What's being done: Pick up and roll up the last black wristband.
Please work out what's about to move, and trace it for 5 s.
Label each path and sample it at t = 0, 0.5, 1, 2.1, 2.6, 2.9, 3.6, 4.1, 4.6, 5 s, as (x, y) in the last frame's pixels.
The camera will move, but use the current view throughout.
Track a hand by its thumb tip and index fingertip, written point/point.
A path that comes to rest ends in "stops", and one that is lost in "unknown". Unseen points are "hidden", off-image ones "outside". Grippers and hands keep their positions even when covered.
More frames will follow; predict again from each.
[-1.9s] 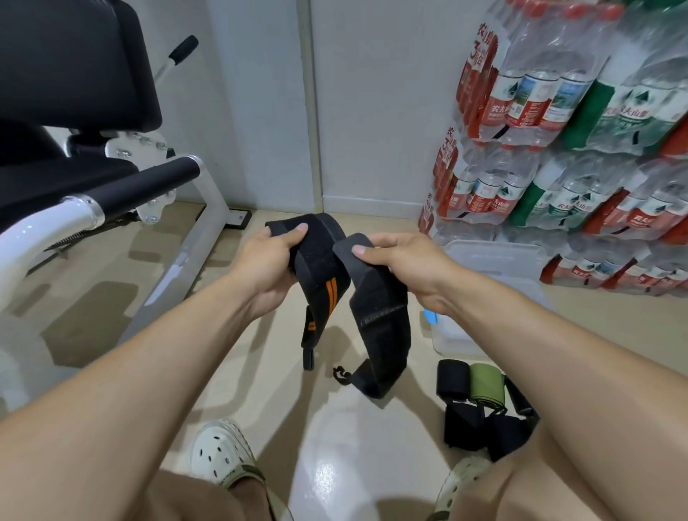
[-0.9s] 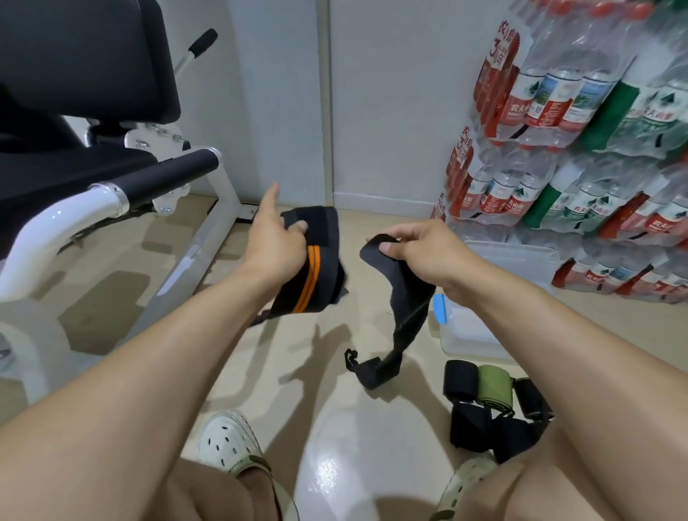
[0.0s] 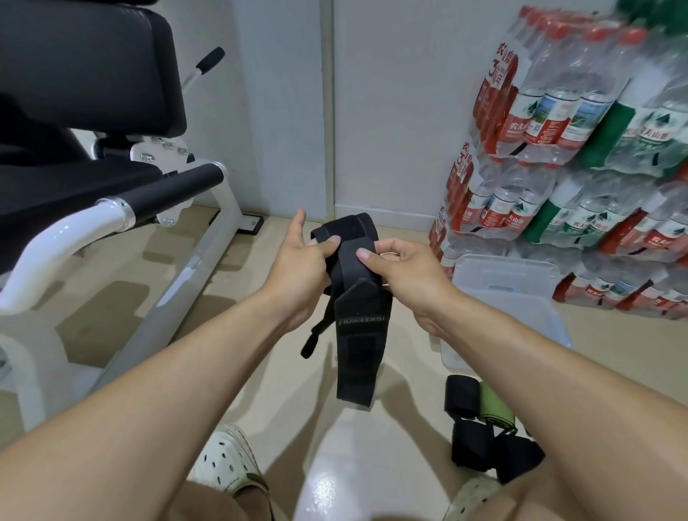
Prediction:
black wristband bundle with orange stripes: (356, 290) (358, 288) (356, 291) (354, 315) (334, 328) (346, 301) (355, 291) (345, 289) (361, 291) (364, 290)
left hand: (336, 242)/(298, 211) (348, 252)/(304, 205) (351, 241)/(305, 209) (354, 255)/(316, 212) (369, 258)/(347, 217) (360, 244)/(351, 233) (360, 237)/(362, 249) (355, 256)/(355, 239) (362, 265)/(365, 243) (360, 238)/(372, 246)
right hand: (359, 250)/(360, 253) (358, 246)/(380, 246) (359, 267)/(364, 264) (364, 249)/(378, 237) (359, 287)/(358, 285) (367, 243)/(366, 240) (369, 252)/(368, 236) (363, 267)/(361, 243) (367, 280)/(367, 242) (365, 265)/(370, 242)

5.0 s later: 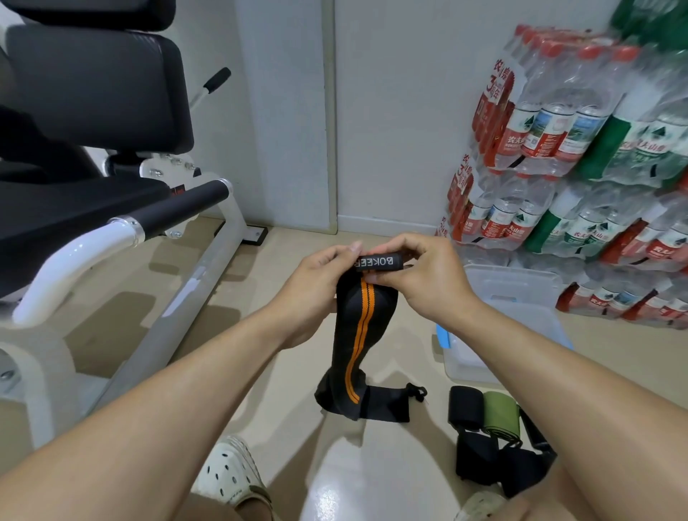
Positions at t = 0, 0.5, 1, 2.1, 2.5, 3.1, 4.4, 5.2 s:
left hand: (360, 252)/(372, 260) (363, 276)/(359, 237) (364, 265)/(358, 250) (369, 283)/(359, 249) (368, 294)/(365, 256) (361, 259)/(367, 267) (355, 248)/(373, 265) (371, 252)/(388, 256)
right hand: (365, 279)/(370, 256) (371, 281)/(369, 251) (366, 290)/(373, 252) (373, 291)/(372, 252) (374, 294)/(371, 251) (363, 282)/(366, 254) (370, 288)/(376, 248) (370, 289)/(382, 250)

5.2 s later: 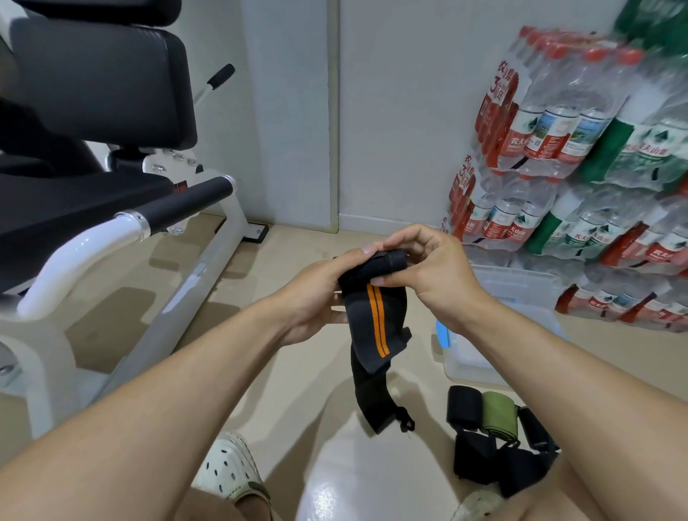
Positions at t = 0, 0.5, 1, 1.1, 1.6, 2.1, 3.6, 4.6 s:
black wristband bundle with orange stripes: (374, 299) (362, 297) (368, 303) (369, 302) (369, 300) (368, 291) (370, 288) (378, 285)
left hand: (375, 250)/(392, 254) (373, 275)/(366, 257) (379, 297)/(368, 249) (381, 290)/(368, 245) (367, 240)/(380, 257) (375, 261)/(366, 256) (372, 280)/(364, 256) (379, 272)/(374, 264)
right hand: (373, 287)/(386, 249) (378, 282)/(379, 234) (382, 306)/(374, 258) (381, 305)/(376, 255) (374, 293)/(375, 245) (376, 298)/(376, 245) (378, 281)/(377, 239) (393, 272)/(383, 238)

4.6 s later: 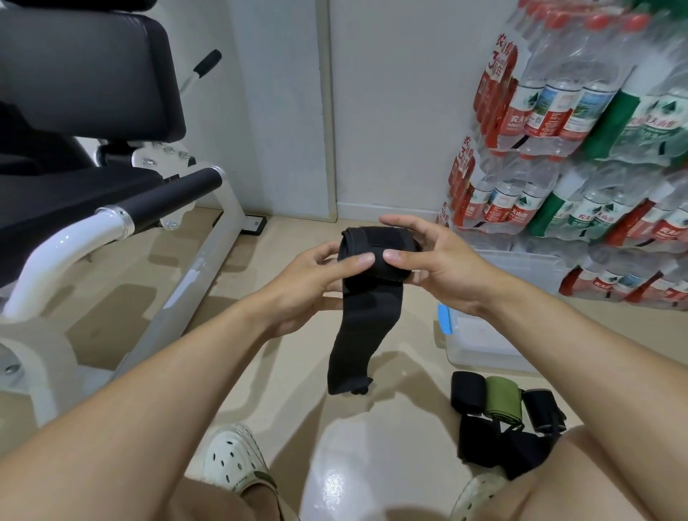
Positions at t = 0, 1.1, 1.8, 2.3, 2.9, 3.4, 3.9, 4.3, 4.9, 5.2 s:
black wristband bundle with orange stripes: (374, 274) (363, 281) (361, 282) (363, 281) (376, 279) (378, 273) (371, 275) (372, 271) (369, 261) (375, 272)
left hand: (374, 261)/(370, 252) (349, 219)/(343, 243) (366, 247)/(356, 240) (376, 280)/(359, 249) (372, 242)/(389, 254) (380, 277)/(372, 242) (371, 259)/(364, 238) (378, 281)/(366, 235) (367, 254)/(361, 238) (377, 289)/(372, 240)
right hand: (388, 260)/(378, 226) (355, 278)/(369, 220) (362, 264)/(367, 215) (362, 254)/(368, 230) (385, 280)/(381, 239) (387, 274)/(381, 228) (376, 271)/(376, 225) (383, 252)/(375, 240) (387, 245)/(377, 233) (385, 247)/(368, 258)

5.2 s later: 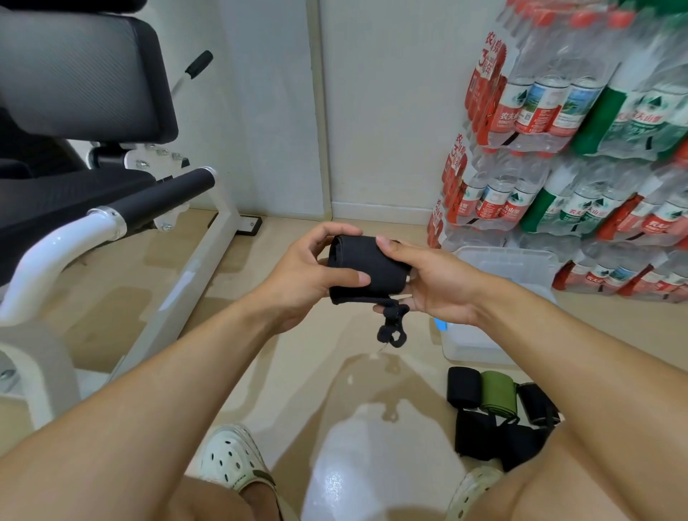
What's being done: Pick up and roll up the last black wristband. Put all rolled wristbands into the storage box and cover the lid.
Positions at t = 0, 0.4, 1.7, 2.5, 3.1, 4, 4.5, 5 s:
black wristband bundle with orange stripes: (367, 269) (366, 262) (376, 298) (424, 298) (502, 316) (474, 307) (457, 321) (454, 320)
left hand: (369, 285)/(363, 237) (362, 244)/(359, 247) (383, 280)/(373, 284) (405, 260)/(383, 269) (458, 319)/(447, 284) (453, 327)/(431, 302) stops
right hand: (376, 244)/(360, 255) (370, 265)/(369, 226) (374, 309)/(369, 245) (430, 323)/(412, 260) (514, 340)/(490, 289) (480, 325)/(472, 295) (459, 339)/(456, 310) (467, 334)/(458, 306)

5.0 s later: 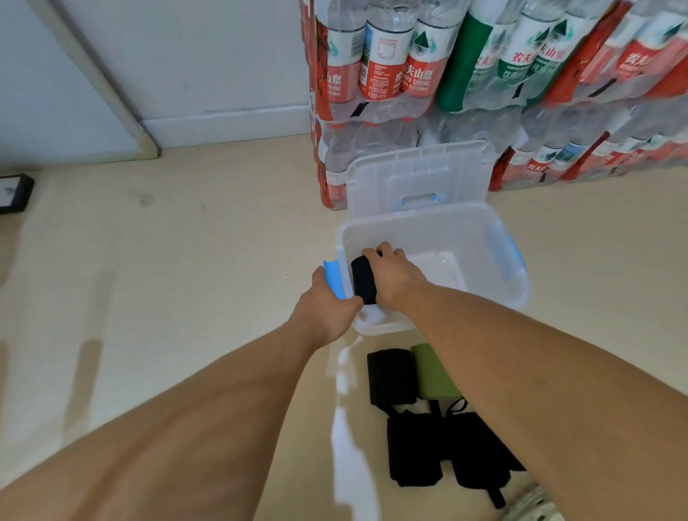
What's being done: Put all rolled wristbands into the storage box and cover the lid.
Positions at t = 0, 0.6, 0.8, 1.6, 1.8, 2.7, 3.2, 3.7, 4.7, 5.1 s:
black wristband bundle with orange stripes: (364, 279) (382, 276) stops
rolled green wristband: (433, 374) (433, 374) (433, 374) (433, 374) (433, 374) (478, 375) (465, 328) (430, 273) (417, 272) (408, 268)
left hand: (357, 296)/(321, 264) (372, 279)/(331, 234) (413, 284)/(406, 252) (430, 397)/(439, 349) (418, 399)/(422, 343) (461, 379)/(460, 361) (448, 321)/(455, 320) (370, 302)/(352, 261) (386, 326)/(354, 256) (386, 327)/(354, 256)
right hand: (386, 292)/(369, 253) (398, 276)/(381, 233) (442, 250)/(434, 223) (458, 401)/(443, 337) (442, 402)/(424, 331) (473, 405)/(480, 339) (459, 356)/(462, 288) (436, 306)/(424, 246) (435, 301)/(420, 240) (423, 286)/(412, 240)

